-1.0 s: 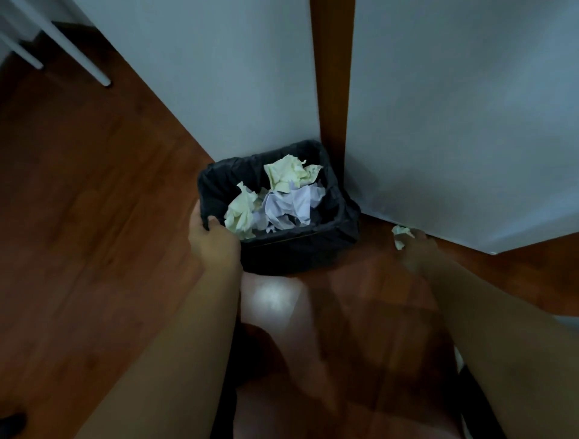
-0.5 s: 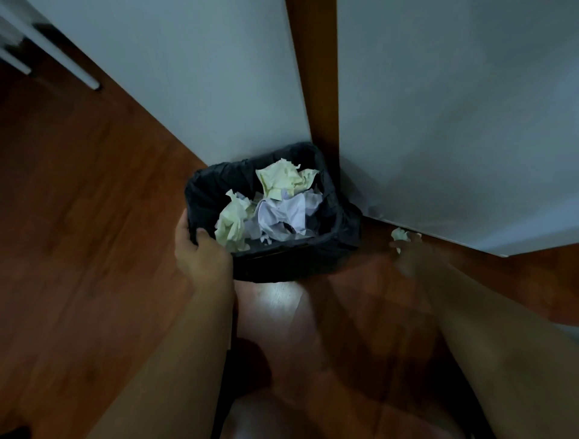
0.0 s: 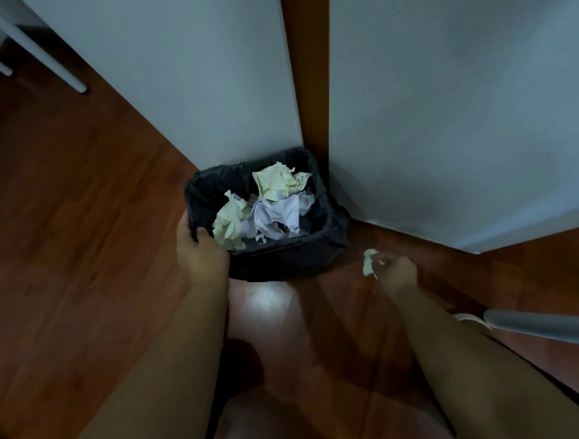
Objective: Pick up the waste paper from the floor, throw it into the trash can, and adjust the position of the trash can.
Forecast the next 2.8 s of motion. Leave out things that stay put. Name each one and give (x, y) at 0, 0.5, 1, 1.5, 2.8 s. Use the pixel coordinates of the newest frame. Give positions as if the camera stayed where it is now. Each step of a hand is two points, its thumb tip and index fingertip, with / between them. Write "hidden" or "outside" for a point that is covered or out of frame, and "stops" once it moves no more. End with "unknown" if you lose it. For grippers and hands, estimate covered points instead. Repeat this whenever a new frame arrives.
trash can with black liner: (265, 215) (265, 249) (310, 308) (473, 313) (525, 312)
small crumpled pale yellow paper: (370, 262) (236, 224) stops
left hand: (197, 229)/(188, 207) (228, 279)/(209, 234) (238, 333)/(225, 276) (396, 297)/(391, 249) (433, 284)/(404, 252)
right hand: (373, 261)/(368, 256) (265, 214)/(262, 178) (390, 297)/(377, 279) outside/(567, 352) outside

